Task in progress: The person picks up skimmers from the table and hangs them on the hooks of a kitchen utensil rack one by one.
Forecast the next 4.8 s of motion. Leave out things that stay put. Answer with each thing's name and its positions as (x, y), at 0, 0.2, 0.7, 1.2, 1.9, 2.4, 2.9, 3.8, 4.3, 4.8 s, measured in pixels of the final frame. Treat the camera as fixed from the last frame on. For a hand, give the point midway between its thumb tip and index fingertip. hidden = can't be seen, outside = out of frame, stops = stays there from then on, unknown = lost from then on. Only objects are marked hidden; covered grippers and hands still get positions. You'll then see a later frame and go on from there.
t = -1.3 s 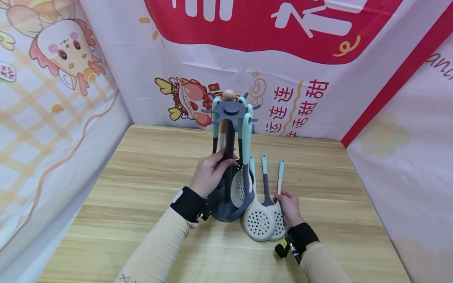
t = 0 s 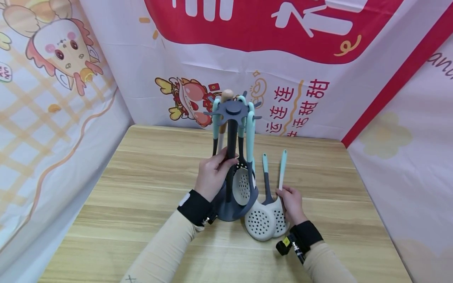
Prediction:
white skimmer with mint handle: (280, 196) (281, 194) (283, 191) (287, 189) (298, 187) (302, 183) (305, 182) (313, 178) (314, 175) (316, 173)
right hand: (275, 187) (277, 186) (279, 183) (282, 182) (293, 180) (299, 176) (302, 175) (308, 173) stops

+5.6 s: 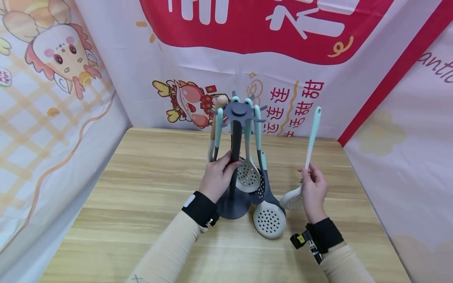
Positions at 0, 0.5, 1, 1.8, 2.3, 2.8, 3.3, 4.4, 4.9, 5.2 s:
white skimmer with mint handle: (306, 167) (302, 165) (300, 166) (293, 167) (290, 171) (284, 175) (280, 178) (276, 178) (274, 177) (273, 175)
right hand: (302, 163) (298, 162) (294, 163) (288, 165) (284, 168) (277, 173) (273, 177) (270, 181) stops

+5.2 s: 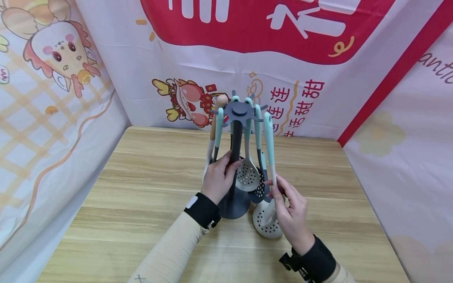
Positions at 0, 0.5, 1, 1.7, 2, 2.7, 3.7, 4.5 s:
white skimmer with mint handle: (273, 175) (272, 175) (269, 174) (264, 174) (260, 173) (255, 171) stops
right hand: (269, 181) (267, 181) (266, 182) (261, 182) (254, 182) (250, 183) (250, 180) (263, 181)

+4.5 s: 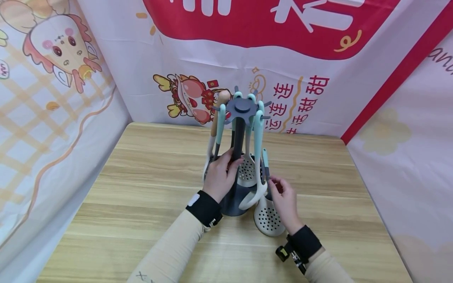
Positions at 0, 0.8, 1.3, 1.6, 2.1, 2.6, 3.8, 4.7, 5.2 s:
white skimmer with mint handle: (263, 201) (263, 201) (263, 201) (263, 201) (260, 203) (261, 204) (264, 201) (273, 191) (272, 191)
right hand: (266, 179) (260, 187) (257, 189) (256, 190) (254, 189) (254, 190) (258, 187) (266, 183) (265, 183)

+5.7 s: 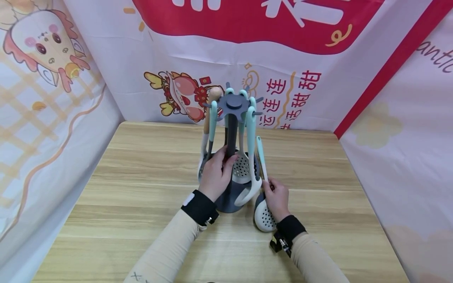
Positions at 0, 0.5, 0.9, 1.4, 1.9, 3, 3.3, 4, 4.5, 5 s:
white skimmer with mint handle: (267, 186) (269, 185) (272, 184) (276, 184) (280, 184) (277, 180) (280, 178) (282, 171) (280, 168) (278, 167)
right hand: (260, 179) (263, 179) (266, 180) (270, 181) (274, 183) (273, 181) (275, 180) (277, 175) (276, 174) (272, 174)

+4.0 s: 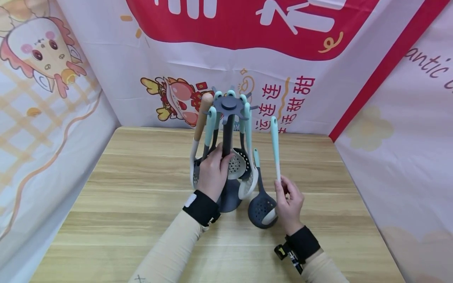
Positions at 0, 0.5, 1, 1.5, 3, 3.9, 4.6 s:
white skimmer with mint handle: (278, 175) (277, 172) (274, 171) (268, 174) (259, 171) (258, 171) (243, 167)
right hand: (274, 179) (272, 178) (269, 179) (263, 182) (255, 182) (253, 181) (236, 181)

